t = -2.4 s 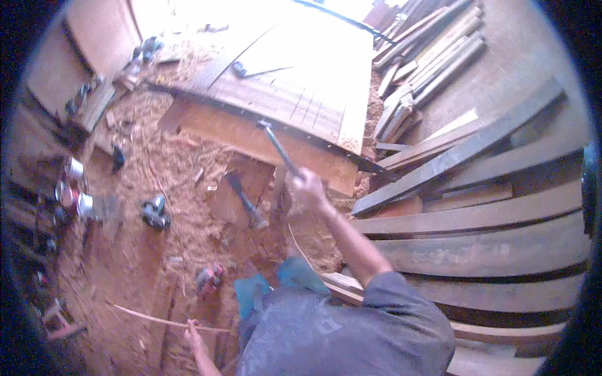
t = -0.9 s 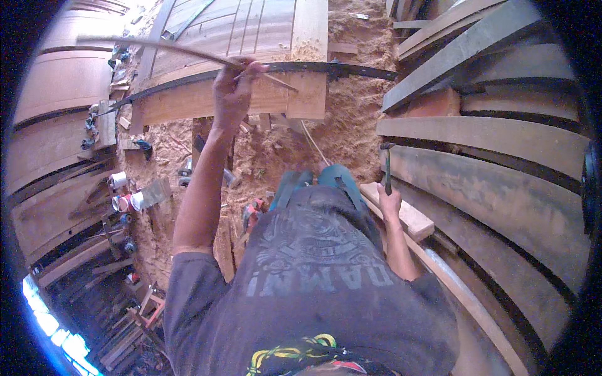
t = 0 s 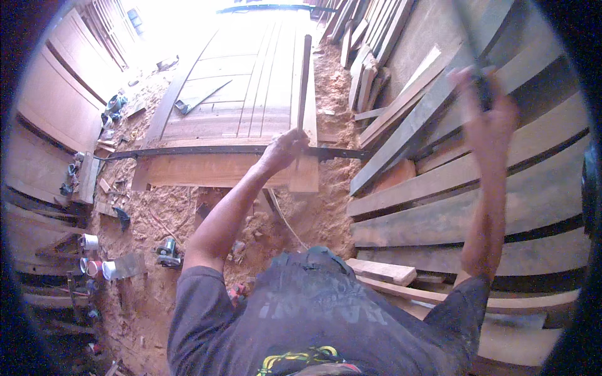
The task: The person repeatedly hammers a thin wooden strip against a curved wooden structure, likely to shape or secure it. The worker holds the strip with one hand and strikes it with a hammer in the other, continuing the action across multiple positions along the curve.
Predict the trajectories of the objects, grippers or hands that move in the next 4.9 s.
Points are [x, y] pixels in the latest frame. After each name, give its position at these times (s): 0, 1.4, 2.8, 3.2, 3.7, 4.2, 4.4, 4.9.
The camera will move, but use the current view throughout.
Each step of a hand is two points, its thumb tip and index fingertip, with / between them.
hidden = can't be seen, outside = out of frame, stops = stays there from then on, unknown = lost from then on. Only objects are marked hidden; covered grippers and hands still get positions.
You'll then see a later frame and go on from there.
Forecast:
thin wooden strip: [302, 99] [302, 101] [294, 102] [297, 114] [297, 114] [297, 114] [297, 114] [302, 95]
hammer with dark green handle: [473, 52] [485, 45] [392, 108] [424, 236] [395, 266] [414, 241] [428, 206] [365, 66]
left hand: [305, 140]/[303, 138] [308, 142]/[307, 140] [304, 141]/[302, 139] [282, 181]/[284, 187] [289, 175]/[296, 174] [285, 173]/[298, 171] [296, 185]/[294, 195] [303, 115]/[306, 111]
right hand: [461, 73]/[464, 76] [481, 85]/[487, 69] [422, 137]/[423, 123] [415, 263]/[418, 263] [385, 290]/[390, 291] [396, 260]/[399, 264] [422, 224]/[422, 229] [400, 88]/[410, 81]

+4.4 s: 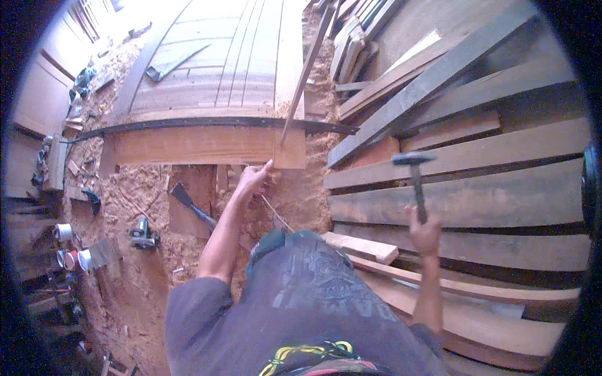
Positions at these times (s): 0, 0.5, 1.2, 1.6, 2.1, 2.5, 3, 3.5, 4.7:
thin wooden strip: [304, 77] [301, 63] [296, 69] [298, 70] [300, 69] [289, 91] stops
hammer with dark green handle: [418, 188] [376, 39] [531, 27] [417, 80] [411, 114] [394, 219] [374, 234] [347, 215] [396, 212]
wide-bladed chisel: [196, 209] [196, 209] [196, 209] [196, 209] [196, 209] [196, 209] [196, 209] [194, 213] [371, 141]
left hand: [274, 160]/[271, 170] [291, 85]/[293, 80] [291, 87]/[291, 84] [292, 87]/[293, 84] [294, 85]/[294, 79] [252, 164]/[261, 173] [258, 149]/[270, 147] [204, 236]/[213, 222] [325, 160]/[329, 153]
right hand: [411, 206]/[410, 210] [415, 70]/[424, 63] [492, 45]/[499, 44] [446, 103]/[452, 94] [433, 145]/[436, 137] [384, 243]/[389, 247] [370, 253]/[375, 256] [348, 236]/[352, 235] [393, 216]/[383, 223]

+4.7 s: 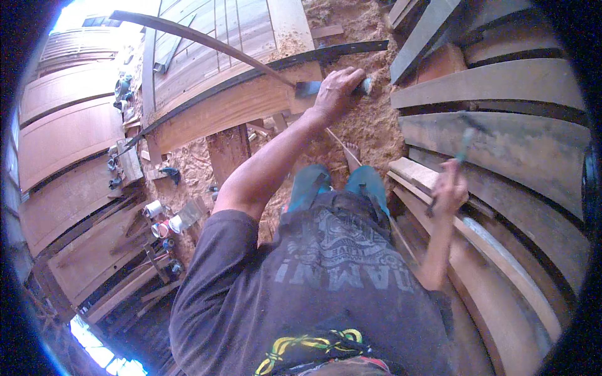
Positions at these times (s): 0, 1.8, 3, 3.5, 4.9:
thin wooden strip: [212, 42] [212, 42] [294, 148] [169, 231] [214, 173]
hammer with dark green handle: [460, 155] [135, 20] [373, 161] [244, 152] [244, 164]
wide-bladed chisel: [326, 88] [232, 114] [205, 214] [154, 257] [309, 129]
left hand: [359, 90]/[360, 80] [263, 75]/[271, 80] [329, 149]/[317, 129] [180, 206]/[167, 215] [221, 172]/[215, 171]
right hand: [455, 161]/[444, 167] [109, 71]/[118, 49] [361, 159]/[369, 155] [261, 159]/[258, 146] [349, 142]/[343, 135]

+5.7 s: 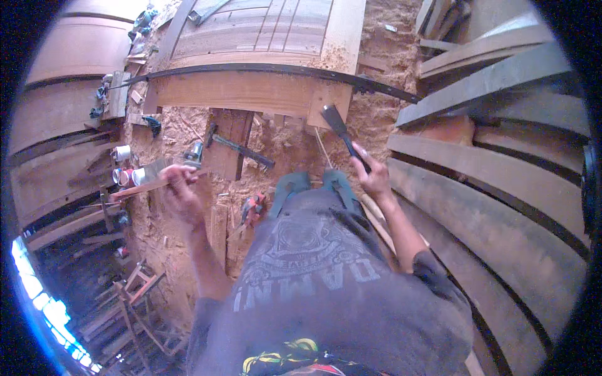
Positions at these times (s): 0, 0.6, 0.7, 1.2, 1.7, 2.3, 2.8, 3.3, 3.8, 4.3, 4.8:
thin wooden strip: [158, 184] [221, 210] [231, 219] [234, 229] [233, 224] [243, 235] stops
wide-bladed chisel: [347, 140] [276, 137] [275, 152] [274, 150] [249, 163] [231, 190] [241, 202] [227, 172] [239, 191] [233, 181] [243, 192]
left hand: [169, 168]/[182, 170] [175, 218]/[187, 212] [190, 224]/[201, 219] [245, 222]/[241, 216] [232, 195]/[246, 200] [237, 183]/[250, 189] [239, 184]/[253, 190] [236, 182]/[251, 190] [237, 185]/[252, 190] stops
right hand: [351, 158]/[352, 142] [295, 175]/[294, 161] [295, 187]/[296, 176] [295, 188]/[298, 176] [258, 193]/[262, 165] [243, 209]/[240, 192] [242, 211]/[241, 192] [236, 187]/[236, 169] [244, 203]/[243, 185] [242, 196]/[240, 179] [246, 200]/[245, 183]

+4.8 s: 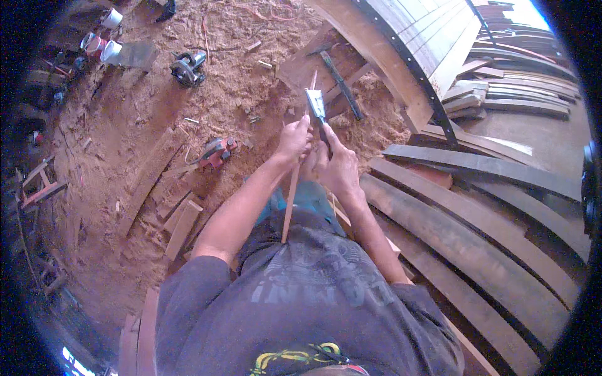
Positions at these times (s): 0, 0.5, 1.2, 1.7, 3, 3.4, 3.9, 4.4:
wide-bladed chisel: [321, 120] [329, 91] [325, 89] [325, 100] [332, 96] [325, 113] [322, 118] [330, 94]
right hand: [322, 129]/[326, 114] [325, 109]/[331, 94] [324, 108]/[330, 97] [325, 121]/[330, 105] [330, 112]/[335, 99] [326, 138]/[330, 120] [321, 137]/[325, 120] [325, 119]/[330, 99]

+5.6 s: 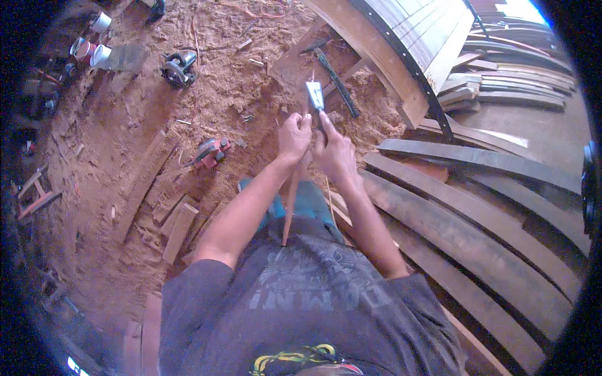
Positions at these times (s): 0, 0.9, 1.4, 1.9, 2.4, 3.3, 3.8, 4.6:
thin wooden strip: [297, 164] [299, 167] [299, 167] [299, 167] [299, 170] [300, 169] [225, 137] [171, 129]
hammer with dark green handle: [337, 81] [337, 81] [337, 81] [337, 81] [337, 81] [337, 81] [337, 81] [317, 71]
wide-bladed chisel: [320, 111] [327, 97] [324, 111] [328, 103] [326, 103] [323, 115] [346, 87] [326, 49]
left hand: [310, 115]/[305, 125] [306, 112]/[313, 127] [303, 113]/[311, 127] [306, 114]/[310, 127] [310, 116]/[309, 130] [315, 117]/[309, 129] [212, 97]/[210, 92] [172, 131]/[173, 120]
right hand: [320, 129]/[325, 113] [324, 117]/[329, 101] [321, 129]/[326, 110] [324, 122]/[328, 106] [323, 127]/[328, 111] [321, 130]/[326, 112] [347, 111]/[357, 102] [319, 104]/[320, 87]

